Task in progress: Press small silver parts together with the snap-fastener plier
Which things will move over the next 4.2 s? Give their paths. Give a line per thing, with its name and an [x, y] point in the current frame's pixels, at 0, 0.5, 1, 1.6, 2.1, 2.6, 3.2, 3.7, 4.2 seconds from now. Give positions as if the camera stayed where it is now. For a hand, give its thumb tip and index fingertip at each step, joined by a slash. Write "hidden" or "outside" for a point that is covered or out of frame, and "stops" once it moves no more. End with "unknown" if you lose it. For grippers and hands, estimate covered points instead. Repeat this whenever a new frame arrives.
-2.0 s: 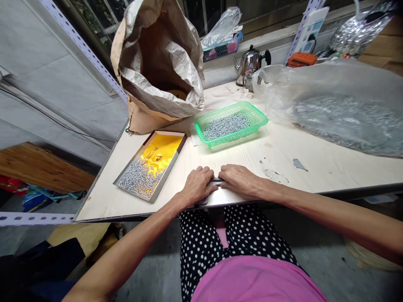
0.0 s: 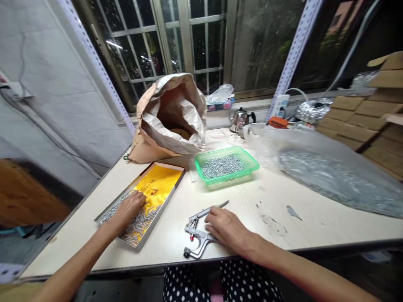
silver snap-fastener plier: [201, 230] [204, 231] [207, 224] [208, 225] [210, 228] [212, 232] [208, 234] [220, 229] [223, 229]
small silver part: hidden [185, 219] [194, 233] [198, 238] [196, 244] [196, 246] [195, 249] hidden hidden
left hand: [144, 202]/[143, 208] [183, 222]/[183, 226] [199, 232]/[194, 236] [204, 237]/[197, 242] [205, 245]/[194, 248] [205, 250]/[194, 251] [205, 250]/[193, 253] [215, 238]/[216, 211] [219, 236]/[215, 226]
right hand: [208, 227]/[209, 229] [209, 243]/[210, 237] [214, 233]/[215, 231] [214, 231]/[215, 230] [215, 232]/[215, 233] [216, 244]/[210, 215] [218, 238]/[216, 216] [220, 240]/[215, 215] [225, 235]/[225, 228]

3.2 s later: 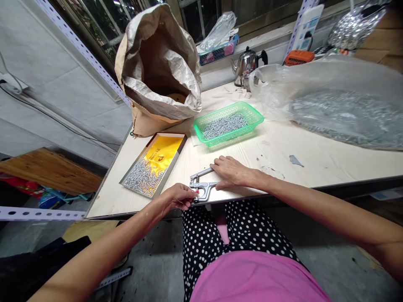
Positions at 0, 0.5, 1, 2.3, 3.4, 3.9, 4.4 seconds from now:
silver snap-fastener plier: [204, 184] [214, 179] [216, 178] [187, 184] [196, 178] [186, 174] [186, 174]
small silver part: hidden hidden hidden hidden hidden [184, 176] [188, 187]
left hand: [204, 196]/[195, 199] [214, 187]/[214, 167] [217, 185]/[214, 179] [237, 211]/[228, 191] [151, 167]/[152, 172] [189, 180]/[189, 186] [193, 191]/[193, 195]
right hand: [217, 187]/[215, 171] [218, 188]/[213, 170] [222, 184]/[223, 179] [187, 188]/[189, 189] [206, 185]/[208, 186] [188, 176]/[183, 175] [192, 187]/[187, 186]

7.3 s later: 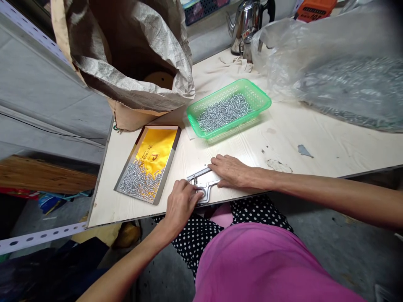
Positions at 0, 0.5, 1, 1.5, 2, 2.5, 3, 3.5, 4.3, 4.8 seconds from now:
silver snap-fastener plier: [204, 182] [214, 176] [216, 175] [203, 183] [200, 185] [194, 193] [197, 191] [203, 186] [204, 181] [204, 181]
small silver part: hidden hidden hidden hidden hidden hidden hidden [163, 175] [194, 193] [196, 193]
left hand: [201, 192]/[198, 189] [219, 184]/[215, 169] [218, 180]/[213, 173] [236, 201]/[230, 185] [251, 254]/[245, 237] [139, 176]/[144, 174] [143, 172]/[146, 176] [161, 177]/[163, 179] [195, 191]/[193, 197] [201, 190]/[195, 198]
right hand: [219, 183]/[213, 174] [226, 180]/[222, 170] [223, 174]/[223, 173] [221, 163]/[223, 162] [195, 197]/[199, 198] [192, 130]/[191, 130] [216, 190]/[213, 188] [221, 189]/[220, 190] [223, 187]/[222, 189] [224, 187]/[221, 189]

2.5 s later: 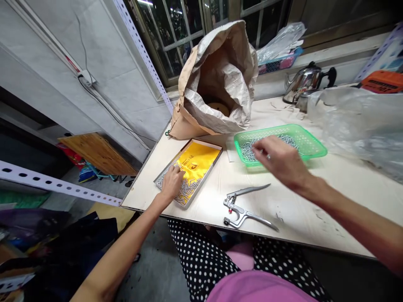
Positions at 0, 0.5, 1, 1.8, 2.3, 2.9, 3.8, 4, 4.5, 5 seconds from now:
small silver part: hidden hidden [205, 182] [228, 210] [231, 211] [230, 215] [229, 215] [230, 215] [230, 216] hidden
left hand: [181, 176]/[184, 176] [184, 174]/[184, 178] [204, 183]/[204, 185] [230, 208]/[226, 213] [237, 210]/[228, 216] [233, 216]/[227, 218] [231, 217]/[228, 218] [233, 218]/[229, 219] [235, 218]/[229, 219] [238, 211]/[235, 207]
right hand: [254, 152]/[251, 152] [256, 215]/[251, 212] [259, 218]/[256, 218] [260, 217]/[257, 218] [261, 217]/[257, 218] [263, 217]/[258, 218] [258, 217]/[256, 184] [258, 220]/[252, 184] [257, 215]/[257, 198] [258, 217]/[262, 203]

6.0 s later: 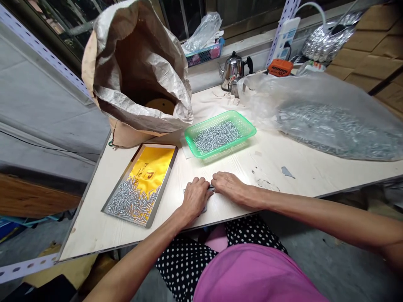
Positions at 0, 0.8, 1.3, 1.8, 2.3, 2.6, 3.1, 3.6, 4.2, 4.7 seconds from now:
silver snap-fastener plier: [209, 190] [198, 196] [195, 197] [196, 201] [193, 201] [196, 199] [196, 197] [196, 197] [197, 202] [196, 205]
small silver part: hidden hidden hidden hidden hidden hidden [183, 211] [189, 211] [190, 218] [190, 220]
left hand: [211, 193]/[208, 191] [230, 218]/[225, 199] [233, 226]/[223, 204] [229, 230]/[222, 205] [147, 193]/[149, 197] [149, 193]/[151, 196] [185, 210]/[183, 213] [193, 209]/[187, 215] [198, 220]/[188, 223] [196, 221]/[188, 224]
right hand: [216, 186]/[215, 187] [209, 178]/[210, 177] [187, 211]/[190, 211] [173, 176]/[172, 177] [203, 201]/[200, 197] [207, 204]/[204, 202] [207, 202]/[207, 201] [208, 201]/[207, 202] [209, 213]/[203, 187] [211, 212]/[203, 181]

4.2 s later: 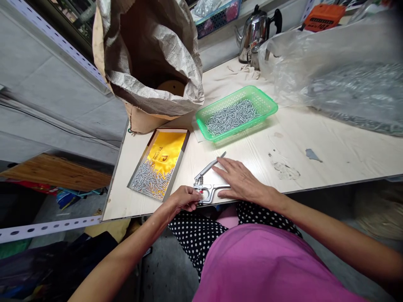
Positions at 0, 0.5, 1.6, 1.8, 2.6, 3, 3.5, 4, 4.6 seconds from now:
silver snap-fastener plier: [207, 183] [207, 185] [207, 186] [207, 185] [211, 184] [218, 182] [219, 180] [218, 175] [205, 184]
left hand: [208, 198]/[199, 200] [207, 199]/[200, 201] [205, 197]/[200, 201] [205, 196]/[200, 200] [213, 194]/[211, 180] [220, 190]/[221, 170] [223, 179]/[219, 174] [225, 181]/[222, 170] [235, 196]/[237, 189]
right hand: [219, 193]/[213, 169] [221, 192]/[214, 163] [222, 191]/[219, 170] [221, 190]/[220, 171] [222, 189]/[221, 176] [228, 192]/[223, 173] [227, 176]/[226, 171] [227, 179]/[226, 167] [204, 183]/[205, 184]

